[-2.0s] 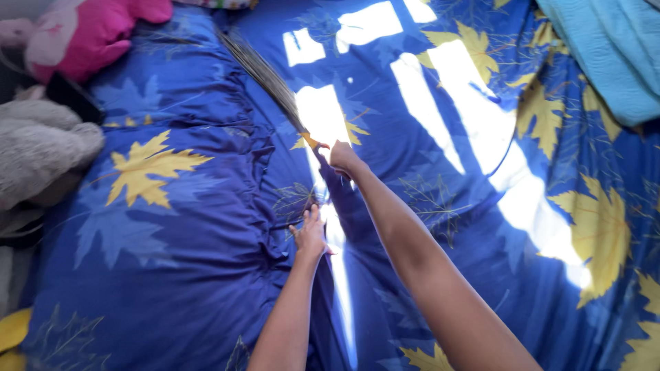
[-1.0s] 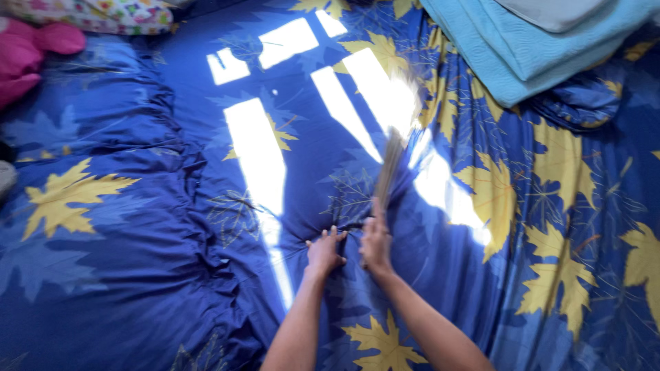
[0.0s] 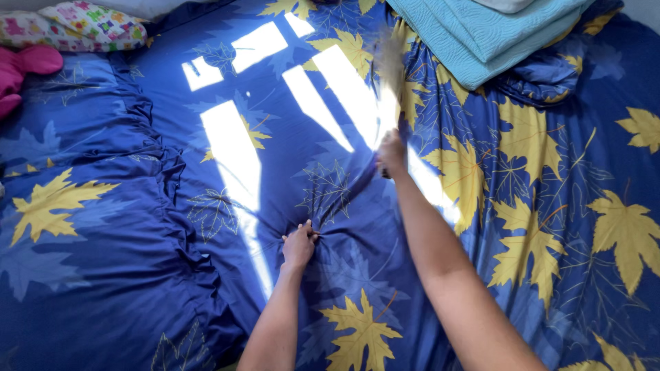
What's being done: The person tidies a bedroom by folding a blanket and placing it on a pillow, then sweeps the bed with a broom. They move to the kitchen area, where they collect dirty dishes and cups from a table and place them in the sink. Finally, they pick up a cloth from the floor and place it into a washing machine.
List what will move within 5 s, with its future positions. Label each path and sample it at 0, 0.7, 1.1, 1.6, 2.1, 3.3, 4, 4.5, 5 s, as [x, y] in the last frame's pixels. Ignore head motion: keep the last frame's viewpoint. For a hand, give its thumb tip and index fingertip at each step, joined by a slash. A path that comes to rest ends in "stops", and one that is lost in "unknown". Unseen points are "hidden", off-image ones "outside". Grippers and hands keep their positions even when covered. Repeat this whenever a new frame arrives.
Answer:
stick broom: [389, 98] [463, 207] [348, 170] [362, 201] [477, 281] [657, 262] outside stops
blue leaf-print bed sheet: [382, 196] [382, 196] [382, 196] [382, 196] [382, 196] [382, 196] [382, 196] [448, 219] [479, 245]
left hand: [316, 235]/[315, 226] [321, 239]/[319, 229] [321, 238]/[318, 223] [358, 240]/[356, 223] [455, 282]/[454, 259] [649, 289]/[637, 267] outside [646, 233]/[644, 232] outside
right hand: [387, 135]/[384, 135] [419, 261]/[441, 252] [358, 235]/[366, 220] [399, 280]/[401, 268] [499, 350]/[495, 347] outside outside outside outside

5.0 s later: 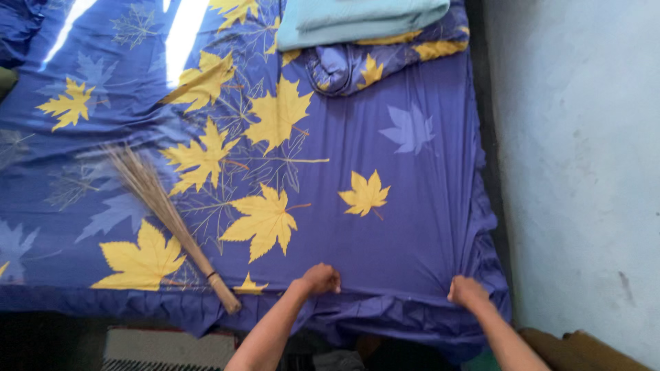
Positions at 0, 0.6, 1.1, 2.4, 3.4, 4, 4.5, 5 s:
stick broom: [175, 227] [175, 227] [175, 227] [322, 213] [243, 103] [273, 17] [279, 23] [258, 31]
blue leaf-print bed sheet: [258, 160] [240, 159] [249, 161] [216, 139] stops
left hand: [338, 289]/[337, 284] [316, 317]/[318, 309] [356, 303]/[357, 293] [212, 256]/[217, 238] [228, 183]/[225, 171] [220, 196]/[197, 174] [208, 175]/[196, 165] [198, 183]/[187, 175]
right hand: [450, 294]/[453, 287] [358, 320]/[352, 314] [482, 286]/[489, 290] [336, 250]/[350, 240] [281, 158]/[293, 132] [308, 52]/[303, 45] [306, 61]/[307, 58] [287, 64]/[289, 53]

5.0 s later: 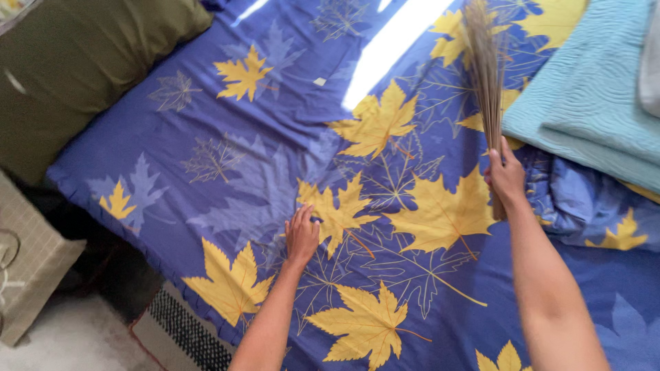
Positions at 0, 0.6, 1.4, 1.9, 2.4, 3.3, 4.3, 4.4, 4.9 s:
stick broom: [492, 113] [341, 117] [205, 162] [189, 215] [279, 223] [482, 345] [301, 313] [256, 362] outside
left hand: [317, 222]/[310, 206] [270, 251]/[260, 238] [205, 302]/[193, 296] [174, 291]/[165, 282] [198, 325]/[195, 314] outside outside outside outside
right hand: [492, 152]/[501, 137] [387, 159]/[387, 145] [272, 190]/[268, 174] [261, 228]/[256, 217] [319, 265]/[320, 257] outside [308, 357]/[314, 348] outside/[294, 359] outside

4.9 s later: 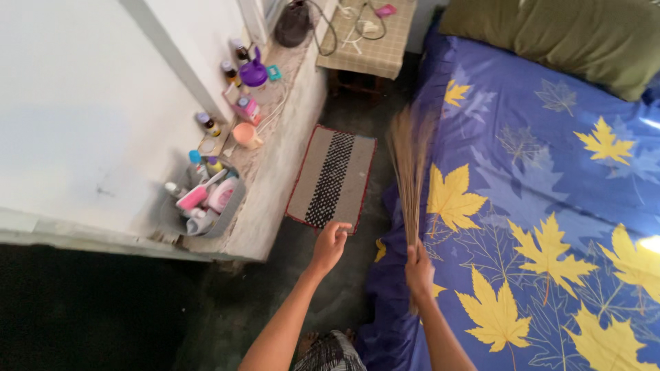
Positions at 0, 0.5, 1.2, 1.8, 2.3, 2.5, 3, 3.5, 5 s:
stick broom: [411, 201] [437, 75] hidden hidden hidden hidden hidden hidden hidden
pink two-handled cup: [246, 135] [246, 135] [246, 135] [246, 135] [246, 135] [246, 135] [246, 135] [246, 135] [127, 223]
left hand: [345, 232]/[348, 226] [335, 200]/[339, 193] outside unknown
right hand: [411, 249]/[419, 240] [397, 178]/[411, 153] outside unknown

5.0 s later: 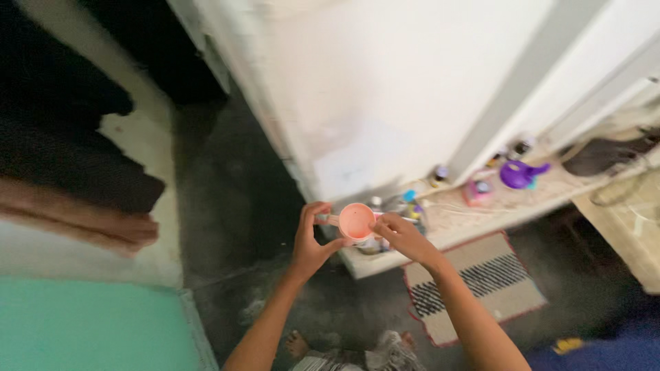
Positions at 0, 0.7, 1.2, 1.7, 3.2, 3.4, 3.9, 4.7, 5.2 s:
pink two-handled cup: [357, 223] [191, 142] [190, 48] outside outside outside [379, 3] outside outside
left hand: [351, 240]/[329, 203] [181, 148]/[160, 121] [175, 42]/[160, 20] outside outside outside outside outside outside
right hand: [375, 223]/[375, 227] [211, 135]/[214, 146] [208, 48]/[216, 61] outside/[220, 4] outside outside/[377, 1] [379, 8]/[380, 10] outside outside

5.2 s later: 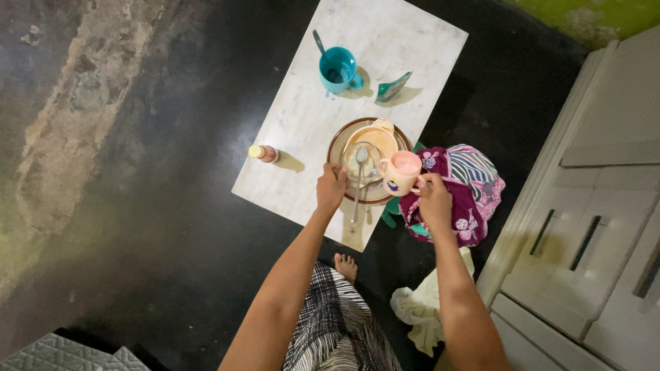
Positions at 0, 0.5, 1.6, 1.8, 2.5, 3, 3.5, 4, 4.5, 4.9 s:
pink two-handled cup: [401, 172] [367, 161] [357, 168] [353, 175] [169, 230] outside outside outside outside outside
long metal spoon: [358, 183] [339, 198] [338, 210] [331, 222] [175, 316] outside outside outside outside outside
brown-rimmed plate: [370, 167] [370, 167] [364, 178] [360, 184] [189, 252] outside outside outside outside outside
peach bowl with ear handles: [372, 143] [372, 143] [360, 153] [356, 160] [155, 209] outside outside outside outside outside
left hand: [345, 168]/[337, 168] [337, 165]/[335, 156] [350, 171]/[318, 159] [344, 182]/[311, 167] [134, 259]/[103, 246] outside outside outside outside outside
right hand: [420, 180]/[422, 178] [392, 158]/[391, 153] [386, 151]/[397, 146] [381, 163]/[403, 155] [220, 189]/[243, 163] outside outside outside outside outside

